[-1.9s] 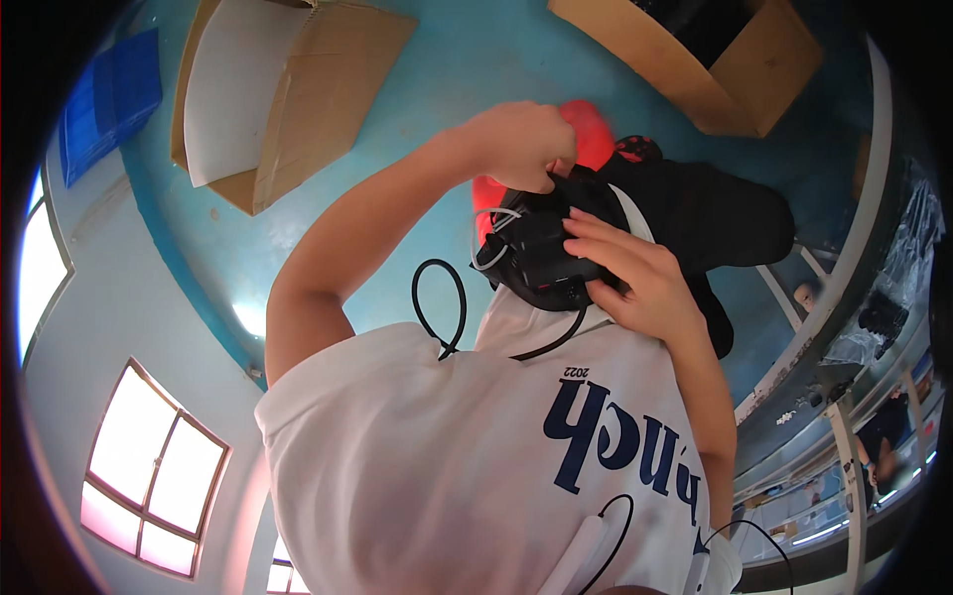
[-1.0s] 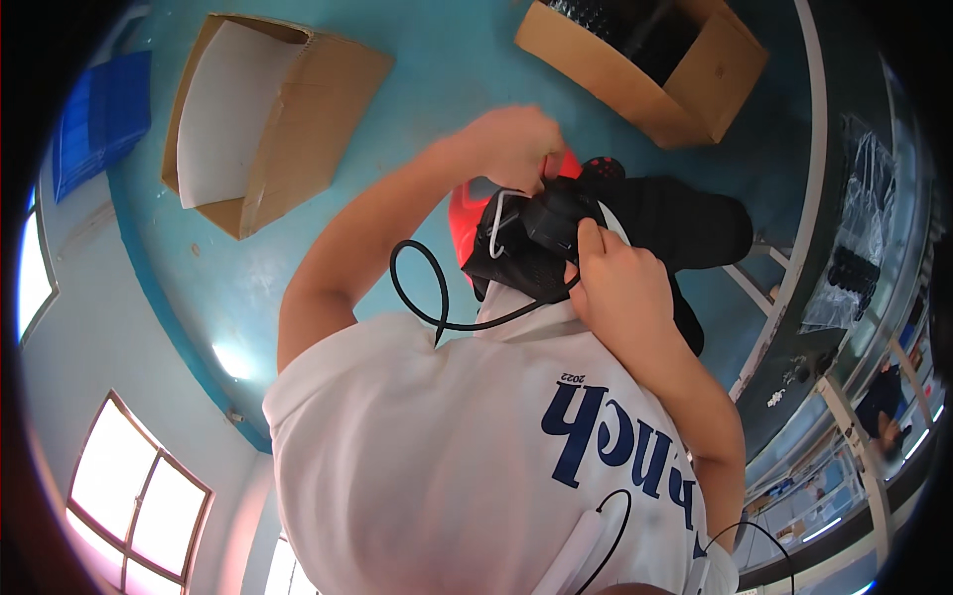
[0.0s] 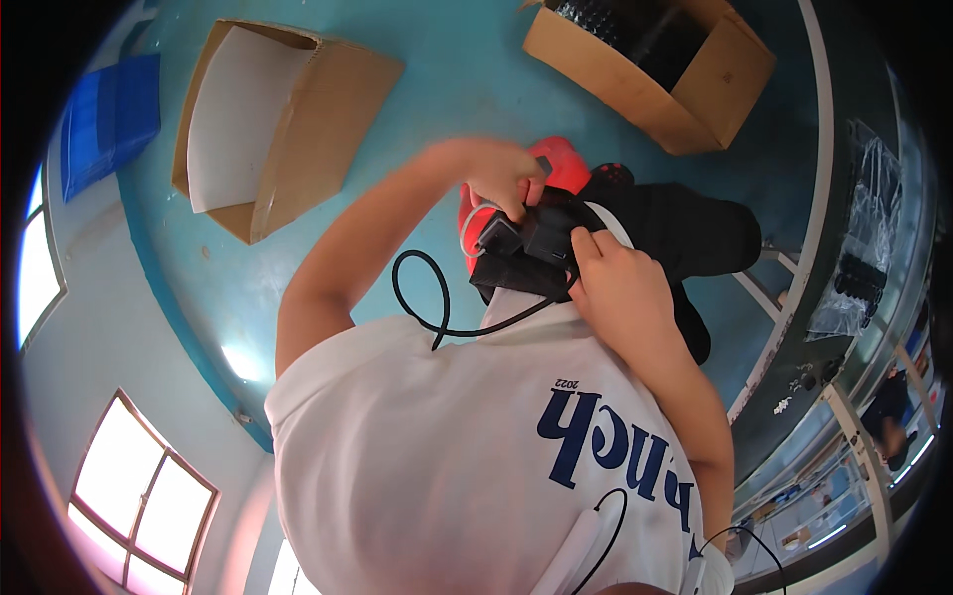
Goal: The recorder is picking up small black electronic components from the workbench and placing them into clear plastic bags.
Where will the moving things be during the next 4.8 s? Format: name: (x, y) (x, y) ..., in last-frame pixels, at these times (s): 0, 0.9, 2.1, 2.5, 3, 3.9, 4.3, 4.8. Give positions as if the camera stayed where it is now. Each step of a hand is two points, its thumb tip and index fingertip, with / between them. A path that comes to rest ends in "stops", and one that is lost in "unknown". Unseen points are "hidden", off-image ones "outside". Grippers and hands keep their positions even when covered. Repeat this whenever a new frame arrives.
left hand: (515, 219)/(524, 205) (526, 190)/(528, 183) (532, 190)/(527, 176) (528, 192)/(519, 184) (520, 211)/(521, 201) (640, 23)/(625, 10) (573, 150)/(559, 155) (483, 194)/(487, 212)
right hand: (580, 282)/(584, 242) (556, 273)/(569, 241) (557, 230)/(562, 215) (561, 230)/(549, 212) (697, 262)/(700, 246) (796, 299)/(799, 291) (795, 298)/(798, 289) (810, 296)/(813, 287)

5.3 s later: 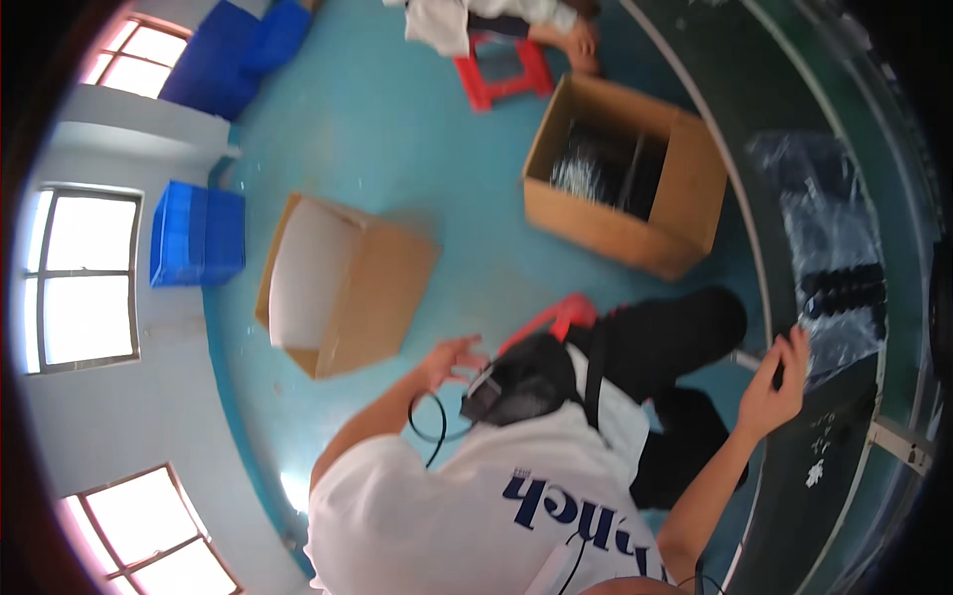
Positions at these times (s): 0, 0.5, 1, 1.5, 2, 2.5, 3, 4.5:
left hand: (475, 342)/(486, 342) (494, 328)/(499, 319) (496, 322)/(504, 314) (531, 331)/(521, 321) (600, 361)/(567, 336) (554, 318)/(551, 340) (555, 322)/(553, 335) (596, 384)/(562, 342)
right hand: (785, 350)/(787, 338) (783, 356)/(785, 344) (783, 355)/(783, 345) (782, 361)/(783, 349) (814, 504)/(822, 497) (808, 502)/(816, 493) (808, 504)/(815, 493) (800, 509)/(792, 499)

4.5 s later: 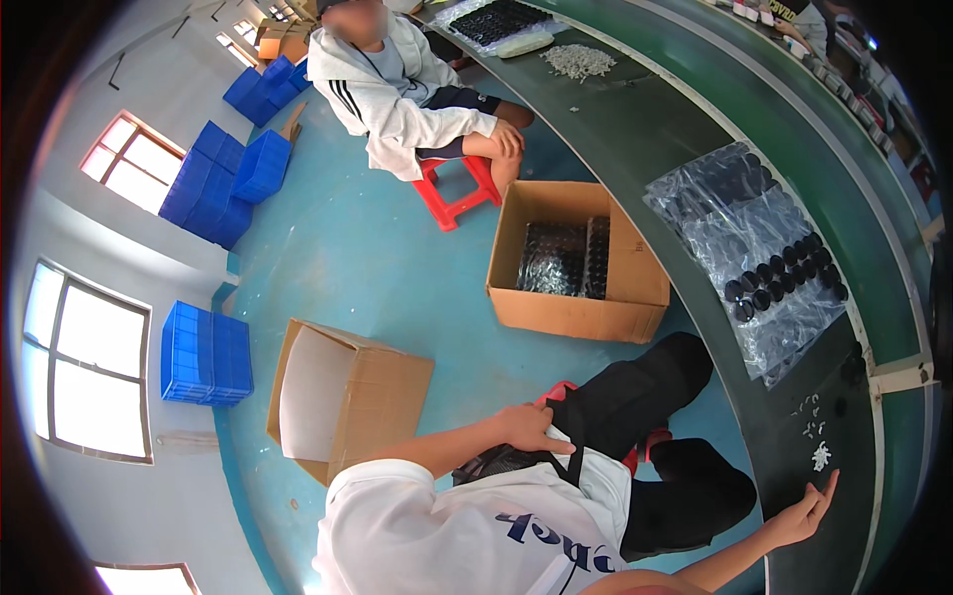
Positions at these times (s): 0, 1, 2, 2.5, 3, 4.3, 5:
right hand: (821, 493)/(809, 488) (822, 492)/(824, 473) (815, 491)/(822, 472) (813, 489)/(806, 488) (817, 492)/(827, 474) (551, 421)/(553, 396) (539, 414)/(548, 408)

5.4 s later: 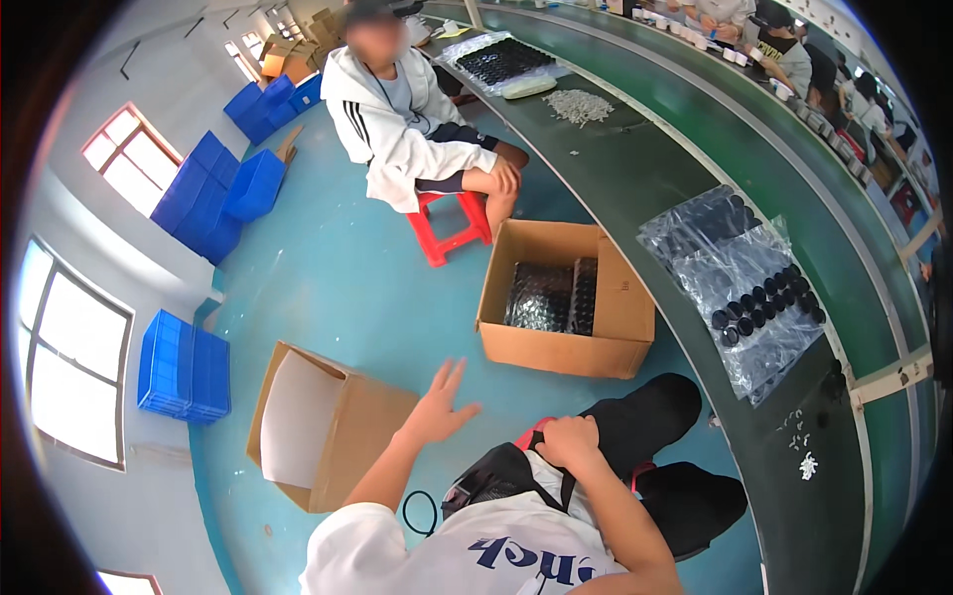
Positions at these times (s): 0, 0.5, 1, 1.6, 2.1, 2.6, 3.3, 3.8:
left hand: (475, 406)/(461, 371) (496, 445)/(491, 445) (464, 469)/(475, 494) (461, 469)/(466, 486) (438, 504)/(441, 516) (461, 472)/(477, 482) (491, 457)/(488, 473) (506, 456)/(493, 474)
right hand: (539, 447)/(554, 440) (538, 433)/(536, 429) (580, 410)/(581, 404) (583, 395)/(584, 390) (608, 379)/(614, 367) (642, 381)/(648, 371) (660, 377)/(661, 370) (611, 403)/(616, 406)

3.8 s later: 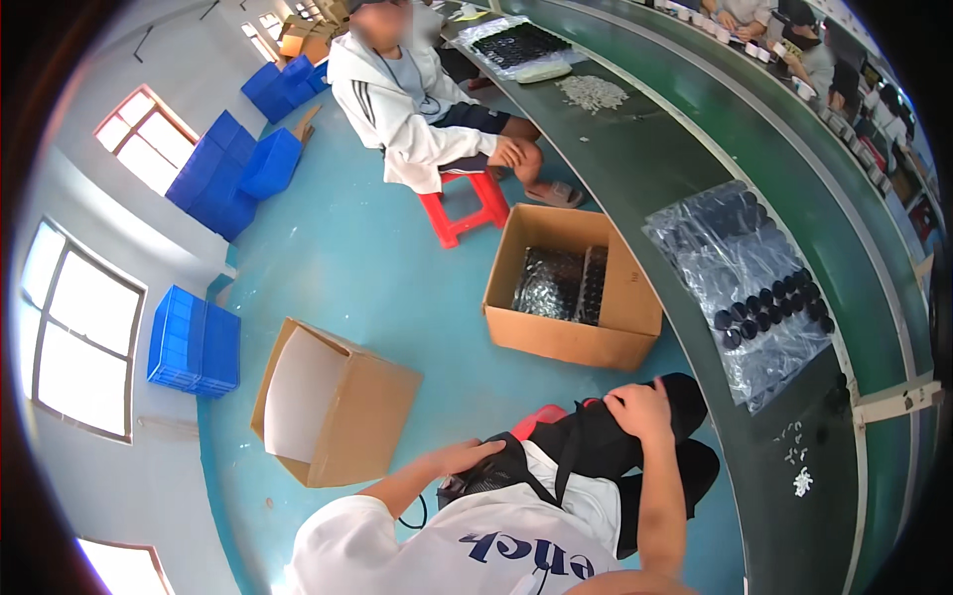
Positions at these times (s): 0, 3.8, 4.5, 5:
left hand: (500, 443)/(486, 461) (621, 416)/(632, 368) (630, 422)/(642, 374) (632, 423)/(642, 375)
right hand: (609, 399)/(614, 402) (802, 480)/(803, 480) (815, 493)/(815, 490) (812, 499)/(812, 498)

